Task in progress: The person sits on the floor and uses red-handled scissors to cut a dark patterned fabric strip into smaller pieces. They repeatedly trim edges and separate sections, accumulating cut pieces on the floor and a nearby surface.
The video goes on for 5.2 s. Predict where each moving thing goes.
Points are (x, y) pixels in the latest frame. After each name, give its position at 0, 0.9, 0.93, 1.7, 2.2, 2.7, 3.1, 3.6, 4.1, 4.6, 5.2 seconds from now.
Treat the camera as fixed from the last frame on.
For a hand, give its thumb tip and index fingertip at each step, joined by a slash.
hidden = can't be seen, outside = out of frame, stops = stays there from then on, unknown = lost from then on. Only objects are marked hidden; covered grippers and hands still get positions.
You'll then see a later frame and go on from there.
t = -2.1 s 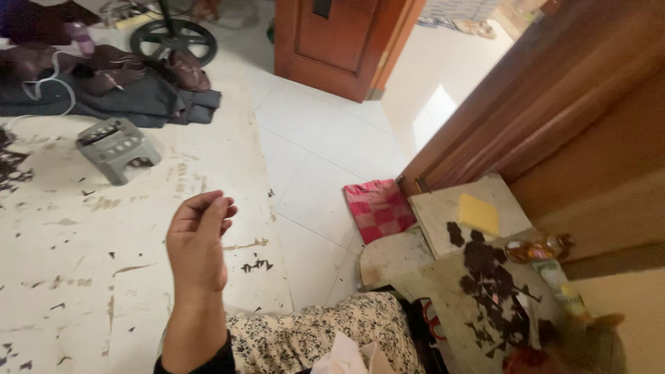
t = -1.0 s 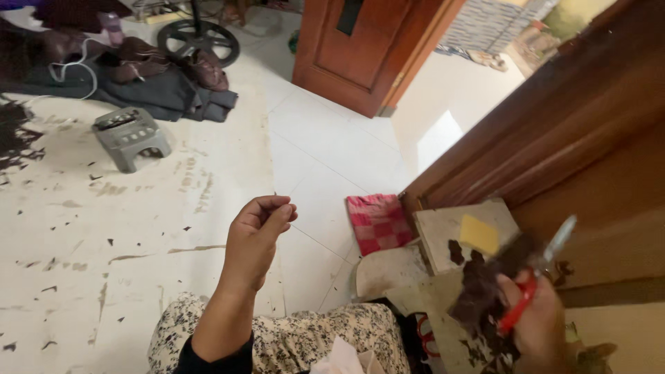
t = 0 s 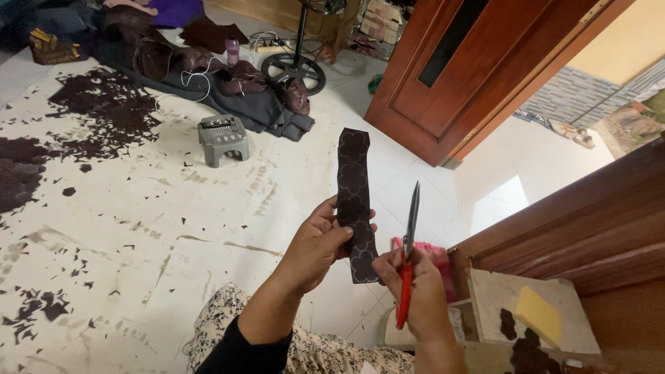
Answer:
red-handled scissors: (407, 256) (415, 266) (415, 266) (402, 270) (373, 271) (373, 269) (370, 271) (371, 271) (368, 272) stops
dark patterned fabric strip: (354, 206) (348, 209) (348, 208) (325, 211) (322, 212) (322, 213) (319, 211) (321, 202) (335, 201) stops
left hand: (350, 227)/(356, 196) (347, 242)/(359, 206) (348, 244)/(360, 207) (350, 227)/(348, 213) (356, 227)/(356, 221) (355, 228)/(359, 226) (349, 227)/(349, 219) (357, 231)/(350, 221) (354, 227)/(351, 216) (352, 227)/(350, 215) (349, 232)/(349, 213)
right hand: (380, 260)/(392, 263) (383, 271)/(395, 270) (383, 271)/(395, 270) (377, 266)/(379, 272) (363, 273)/(356, 286) (365, 269)/(359, 288) (362, 270)/(359, 290) (360, 268)/(359, 289) (361, 269)/(353, 287) (357, 273)/(355, 290) (356, 275)/(355, 295)

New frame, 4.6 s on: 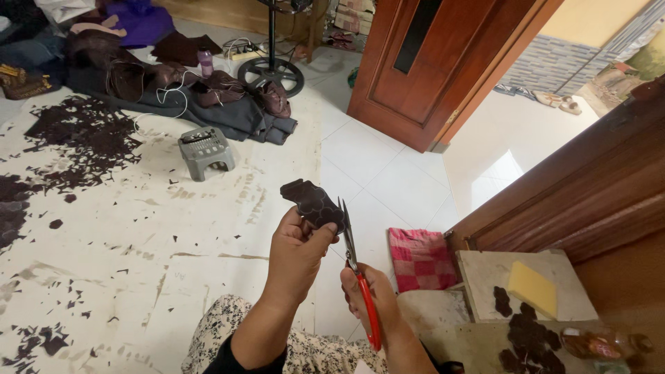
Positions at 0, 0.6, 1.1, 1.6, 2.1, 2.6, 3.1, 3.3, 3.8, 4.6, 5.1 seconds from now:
dark patterned fabric strip: (313, 203) (315, 206) (316, 206) (316, 214) (317, 209) (316, 205) (307, 199) (313, 200) (328, 210) (325, 213) (325, 215)
left hand: (333, 225)/(329, 214) (331, 231)/(329, 211) (333, 230)/(333, 215) (337, 230)/(332, 225) (329, 225)/(329, 218) (329, 224)/(327, 214) (315, 221)/(316, 201) (319, 222)/(322, 198) (323, 227)/(321, 201) (319, 231)/(313, 203) (320, 228)/(319, 208)
right hand: (345, 271)/(346, 287) (343, 273)/(347, 293) (345, 275)/(342, 287) (351, 270)/(349, 286) (346, 272)/(345, 287) (343, 270)/(344, 288) (345, 268)/(347, 285) (339, 278)/(339, 291) (338, 279)/(336, 293) (334, 278)/(336, 296) (337, 277)/(341, 299)

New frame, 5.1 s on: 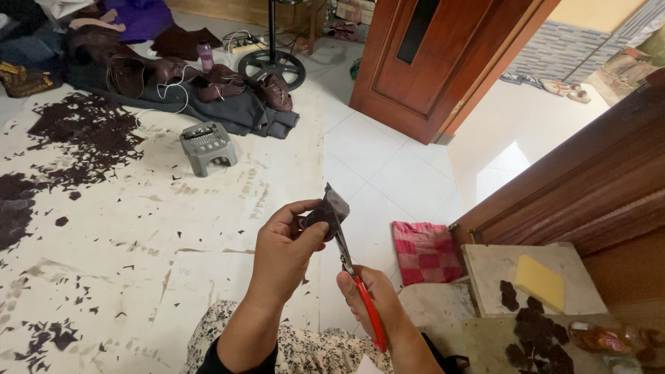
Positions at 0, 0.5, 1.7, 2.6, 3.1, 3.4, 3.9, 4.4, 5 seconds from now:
red-handled scissors: (350, 270) (352, 272) (353, 272) (350, 258) (335, 248) (341, 254) (348, 258) (351, 262) (353, 263)
dark patterned fabric strip: (328, 211) (331, 213) (338, 215) (338, 210) (304, 186) (309, 197) (322, 200) (326, 205) (334, 213)
left hand: (323, 224)/(322, 204) (325, 227)/(324, 208) (331, 237)/(325, 233) (335, 230)/(329, 222) (308, 215)/(293, 179) (313, 215)/(303, 187) (323, 222)/(313, 187) (326, 225)/(319, 195) (332, 235)/(328, 202)
right hand: (341, 273)/(345, 295) (340, 277)/(347, 294) (342, 278)/(349, 290) (350, 260)/(338, 287) (323, 251)/(329, 276) (343, 257)/(337, 286) (352, 258)/(344, 293) (351, 265)/(347, 296) (352, 268)/(349, 291)

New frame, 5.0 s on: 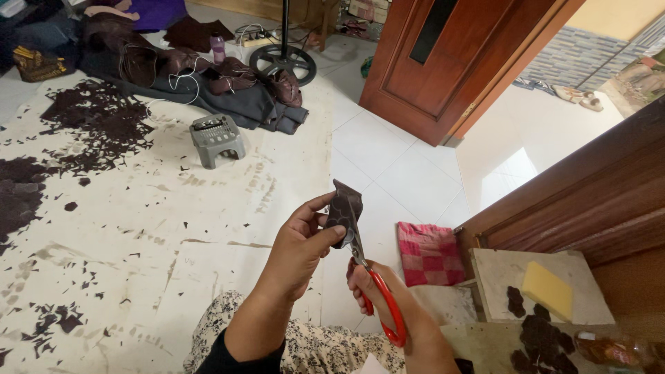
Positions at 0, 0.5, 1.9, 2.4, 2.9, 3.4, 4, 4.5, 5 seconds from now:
red-handled scissors: (361, 261) (361, 258) (359, 263) (361, 260) (361, 258) (358, 258) (353, 262) (346, 260) (332, 264)
dark patterned fabric strip: (344, 210) (347, 202) (342, 207) (353, 200) (348, 207) (344, 208) (335, 212) (340, 209) (330, 214)
left hand: (341, 231)/(338, 199) (347, 227)/(340, 198) (334, 224)/(329, 203) (338, 217)/(343, 222) (337, 216)/(337, 225) (333, 216)/(333, 224) (321, 217)/(323, 221) (323, 216)/(333, 193) (310, 222)/(328, 200)
right hand: (360, 266)/(355, 289) (356, 262)/(350, 283) (351, 264)/(355, 289) (353, 260)/(351, 282) (356, 258)/(354, 284) (351, 260)/(352, 285) (343, 264)/(350, 289) (344, 261)/(339, 294) (333, 267)/(327, 302)

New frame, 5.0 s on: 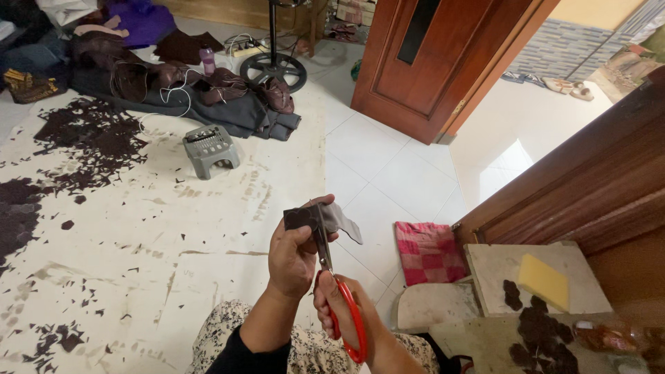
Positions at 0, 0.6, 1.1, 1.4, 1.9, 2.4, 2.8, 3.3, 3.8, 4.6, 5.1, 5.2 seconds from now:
red-handled scissors: (327, 268) (337, 267) (339, 267) (340, 268) (340, 268) (345, 270) (343, 273) (344, 271) (344, 272) (392, 257) (385, 211) (392, 209)
dark patterned fabric strip: (322, 219) (332, 225) (335, 226) (335, 227) (334, 225) (335, 231) (335, 235) (341, 231) (345, 228) (332, 255) (330, 269) (333, 264)
small dark fabric piece: hidden hidden hidden hidden hidden hidden hidden hidden hidden (309, 223) (333, 220) (336, 215)
left hand: (303, 228)/(319, 205) (312, 233)/(332, 214) (313, 231)/(331, 215) (311, 232)/(331, 216) (303, 223)/(325, 212) (313, 225)/(338, 216) (312, 224)/(336, 221) (312, 226)/(337, 215) (311, 228)/(332, 216) (311, 225)/(322, 231) (323, 228)/(326, 246) (318, 219)/(325, 234)
right hand: (328, 271)/(324, 307) (332, 266)/(330, 298) (331, 269)/(334, 297) (331, 272)/(338, 301) (332, 272)/(337, 298) (337, 274)/(343, 298) (336, 277)/(347, 304) (337, 276)/(342, 301) (337, 276)/(339, 301) (361, 281)/(365, 288) (347, 224)/(362, 227) (350, 220)/(364, 223)

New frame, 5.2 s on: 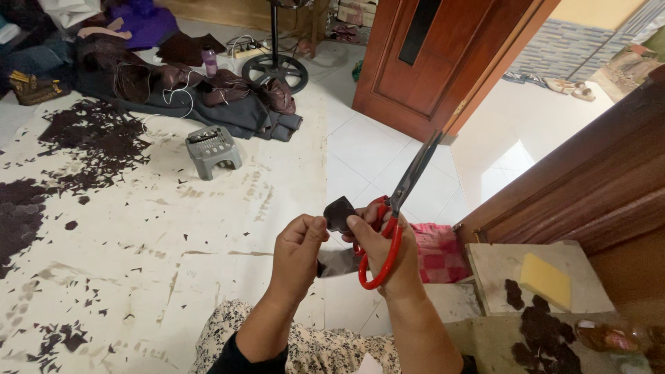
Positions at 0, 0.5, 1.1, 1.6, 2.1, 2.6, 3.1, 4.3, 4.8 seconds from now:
red-handled scissors: (394, 208) (378, 225) (345, 262) (345, 260) (350, 261) (343, 265) stops
dark patterned fabric strip: (336, 263) (321, 299) (320, 305) (331, 309) (314, 297) (309, 303) stops
small dark fabric piece: (339, 214) (325, 214) (318, 217) (320, 218) (309, 216) (312, 221) (313, 222) (316, 228) (318, 226)
left hand: (320, 218)/(327, 233) (323, 218)/(326, 216) (319, 220)/(312, 233) (318, 220)/(313, 234) (309, 219)/(311, 218) (314, 222)/(314, 231) (314, 224)/(313, 233) (317, 231)/(315, 239) (317, 230)/(324, 229)
right hand: (352, 218)/(366, 222) (341, 240)/(355, 245) (333, 266)/(333, 277) (338, 262)/(335, 285) (343, 263)/(341, 286) (334, 268)/(334, 289) (336, 270)/(340, 296) (336, 276)/(336, 295) (340, 273)/(342, 297)

